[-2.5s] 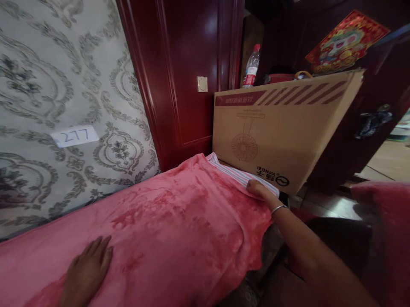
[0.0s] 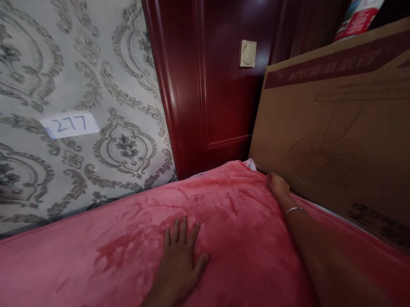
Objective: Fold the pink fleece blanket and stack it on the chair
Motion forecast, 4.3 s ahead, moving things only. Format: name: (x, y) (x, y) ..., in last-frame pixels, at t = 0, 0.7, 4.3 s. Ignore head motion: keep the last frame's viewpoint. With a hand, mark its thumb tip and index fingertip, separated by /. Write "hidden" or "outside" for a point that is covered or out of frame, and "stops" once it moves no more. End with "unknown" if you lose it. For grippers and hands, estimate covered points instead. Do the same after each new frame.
right hand: (267, 178)/(266, 177) (240, 165)/(243, 157) unknown

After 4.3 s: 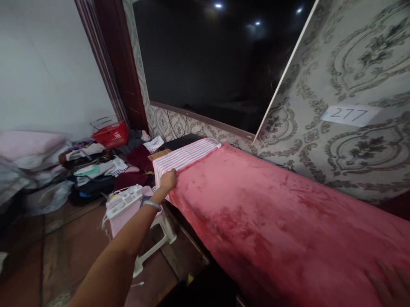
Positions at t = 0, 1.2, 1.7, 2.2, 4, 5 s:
pink fleece blanket: (288, 226) (319, 236) stops
left hand: (177, 174)/(175, 175) (209, 162)/(205, 154) (211, 157)/(209, 152) (218, 174)/(218, 166) unknown

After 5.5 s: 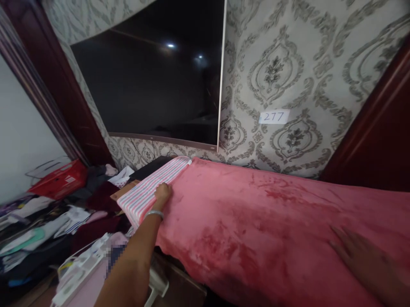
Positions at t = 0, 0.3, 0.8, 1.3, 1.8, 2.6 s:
pink fleece blanket: (275, 230) (275, 230) (293, 242) (289, 245) (277, 236) (279, 235)
left hand: (170, 185)/(168, 188) (169, 183)/(168, 186) (171, 183)/(169, 180) (171, 185)/(175, 182) (169, 178)/(173, 176) (162, 174)/(165, 176)

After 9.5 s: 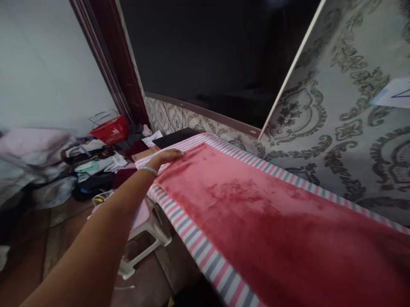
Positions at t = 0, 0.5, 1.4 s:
pink fleece blanket: (328, 260) (358, 288) outside

